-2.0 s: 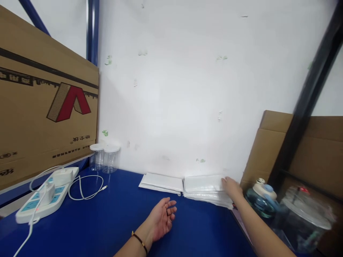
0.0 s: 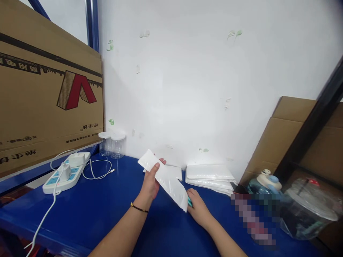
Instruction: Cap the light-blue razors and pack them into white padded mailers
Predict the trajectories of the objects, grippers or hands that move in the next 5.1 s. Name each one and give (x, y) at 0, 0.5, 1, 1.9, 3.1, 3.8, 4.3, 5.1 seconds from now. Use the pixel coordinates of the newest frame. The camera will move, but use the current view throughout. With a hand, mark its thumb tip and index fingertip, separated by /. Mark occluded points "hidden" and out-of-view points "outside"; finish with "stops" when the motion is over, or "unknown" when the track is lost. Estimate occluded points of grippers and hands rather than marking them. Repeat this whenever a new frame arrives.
white padded mailer: (165, 181) (144, 169) (121, 181) (125, 186) stops
left hand: (158, 162)/(154, 156) (137, 152)/(137, 147) (144, 196)/(151, 172) (170, 202)/(170, 199) (176, 190)/(176, 191) (172, 188)/(174, 186) (181, 202)/(179, 201) (176, 192)/(175, 189)
right hand: (186, 202)/(183, 201) (190, 203)/(188, 204) (190, 205)/(187, 205) (196, 224)/(193, 208) (203, 199)/(201, 200) (202, 197)/(201, 195) (197, 209)/(198, 209) (199, 206)/(201, 207)

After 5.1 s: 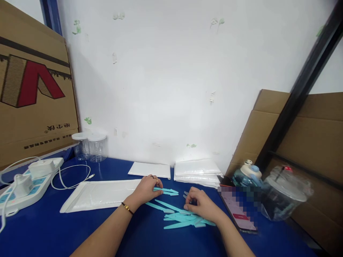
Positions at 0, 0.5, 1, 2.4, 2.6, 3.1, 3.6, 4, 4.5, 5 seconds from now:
left hand: (163, 193)/(162, 190) (162, 194)/(161, 195) (161, 208)/(159, 207) (163, 192)/(162, 194) (162, 192)/(163, 189) (174, 208)/(171, 206) (167, 195)/(166, 198) (165, 197)/(168, 182) (166, 195)/(167, 186) (168, 195)/(166, 199)
right hand: (186, 205)/(188, 205) (187, 198)/(190, 200) (184, 196)/(184, 200) (193, 198)/(195, 198) (196, 203)/(196, 203) (189, 209)/(190, 208) (190, 203)/(192, 203) (201, 208)/(203, 206) (209, 227)/(205, 223) (194, 204)/(194, 204)

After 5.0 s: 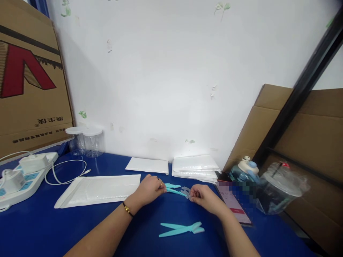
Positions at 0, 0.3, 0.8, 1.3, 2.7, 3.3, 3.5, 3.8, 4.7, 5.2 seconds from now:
light-blue razor: (182, 227) (182, 227) (182, 227) (180, 224) (170, 194) (172, 193) (171, 194) (173, 196) (169, 230) (169, 230)
clear razor cap: hidden hidden hidden hidden (191, 190) (189, 194) (187, 194) (186, 197) (186, 236) (186, 236)
left hand: (165, 190)/(163, 194) (160, 189)/(159, 186) (172, 205)/(171, 207) (161, 188)/(164, 184) (169, 194)/(166, 198) (169, 194)/(166, 199) (169, 194)/(166, 198) (170, 198)/(168, 201) (159, 192)/(162, 187) (160, 187)/(160, 189)
right hand: (192, 199)/(191, 199) (194, 211)/(194, 206) (189, 207)/(193, 205) (195, 219)/(195, 211) (195, 193)/(189, 191) (188, 196)/(189, 196) (189, 195)/(190, 195) (184, 200)/(186, 199) (197, 206)/(192, 202) (192, 203)/(185, 198)

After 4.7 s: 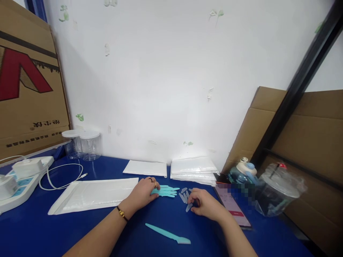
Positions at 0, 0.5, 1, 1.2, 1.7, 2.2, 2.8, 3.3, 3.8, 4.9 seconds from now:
light-blue razor: hidden (165, 190) (164, 190) (165, 190) (165, 190) (169, 200) (165, 224) stops
clear razor cap: (189, 207) (187, 200) (187, 205) (188, 207) (184, 192) (181, 205) (181, 226) stops
clear razor cap: hidden hidden hidden hidden hidden hidden (185, 192) (184, 193) (183, 191) (181, 200)
left hand: (158, 195)/(160, 190) (158, 191)/(159, 192) (161, 191)/(160, 193) (160, 192)/(160, 193) (160, 192)/(160, 194) (164, 199)/(164, 201) (155, 195)/(156, 194) (158, 194)/(157, 194) (159, 194)/(158, 195) (160, 197)/(159, 197)
right hand: (196, 209)/(191, 205) (191, 206)/(184, 201) (191, 205)/(187, 207) (188, 210)/(185, 208) (185, 198)/(184, 202) (181, 207)/(180, 210) (191, 197)/(184, 196) (190, 202)/(185, 200) (187, 198)/(184, 195) (184, 200)/(183, 202)

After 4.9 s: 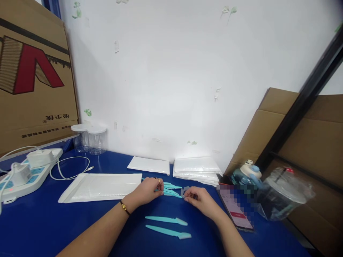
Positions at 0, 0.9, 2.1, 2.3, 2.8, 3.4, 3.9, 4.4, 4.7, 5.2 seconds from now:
light-blue razor: (171, 193) (170, 211) stops
light-blue razor: hidden (165, 190) (169, 199) (169, 200) (170, 205) stops
light-blue razor: hidden hidden hidden hidden hidden (165, 192) (167, 193) (168, 201) stops
clear razor cap: (184, 198) (184, 217) stops
clear razor cap: hidden (196, 193) (180, 204) (180, 203) (179, 207) (181, 210) stops
clear razor cap: hidden hidden hidden hidden hidden (182, 191) (180, 195) (179, 204) stops
left hand: (163, 193)/(162, 193) (157, 191)/(158, 190) (164, 196)/(162, 201) (163, 195)/(160, 200) (167, 200)/(167, 200) (160, 192)/(160, 192) (159, 192)/(159, 193) (163, 199)/(162, 198) (158, 188)/(161, 186) (160, 188)/(158, 191)
right hand: (186, 198)/(185, 200) (200, 197)/(200, 199) (183, 207)/(180, 205) (183, 207)/(182, 205) (181, 202)/(181, 205) (190, 195)/(185, 195) (188, 197)/(185, 200) (188, 198)/(184, 201) (192, 188)/(189, 186) (189, 194)/(185, 193)

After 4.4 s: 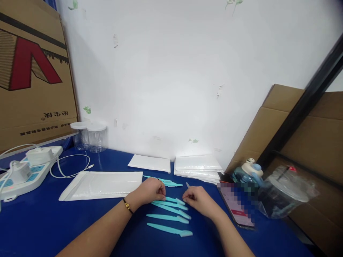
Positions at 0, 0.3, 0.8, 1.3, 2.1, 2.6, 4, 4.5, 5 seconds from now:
light-blue razor: hidden hidden (164, 188) (165, 190) (168, 197) stops
clear razor cap: hidden (189, 186) (188, 189) (186, 194) (180, 200) stops
clear razor cap: hidden hidden hidden hidden hidden (197, 198) (184, 198) stops
clear razor cap: hidden hidden hidden hidden hidden hidden (194, 190) (181, 192) (181, 191)
left hand: (164, 197)/(163, 196) (159, 186)/(162, 183) (162, 186)/(160, 189) (162, 187)/(161, 191) (167, 191)/(169, 190) (165, 185)/(162, 188) (161, 184)/(160, 185) (166, 188)/(166, 189) (156, 178)/(157, 178)
right hand: (189, 196)/(185, 199) (194, 186)/(190, 184) (190, 191)/(186, 191) (192, 196)/(187, 198) (191, 191)/(186, 192) (201, 201)/(199, 199) (197, 191)/(194, 192) (184, 191)/(182, 194) (205, 186)/(205, 188)

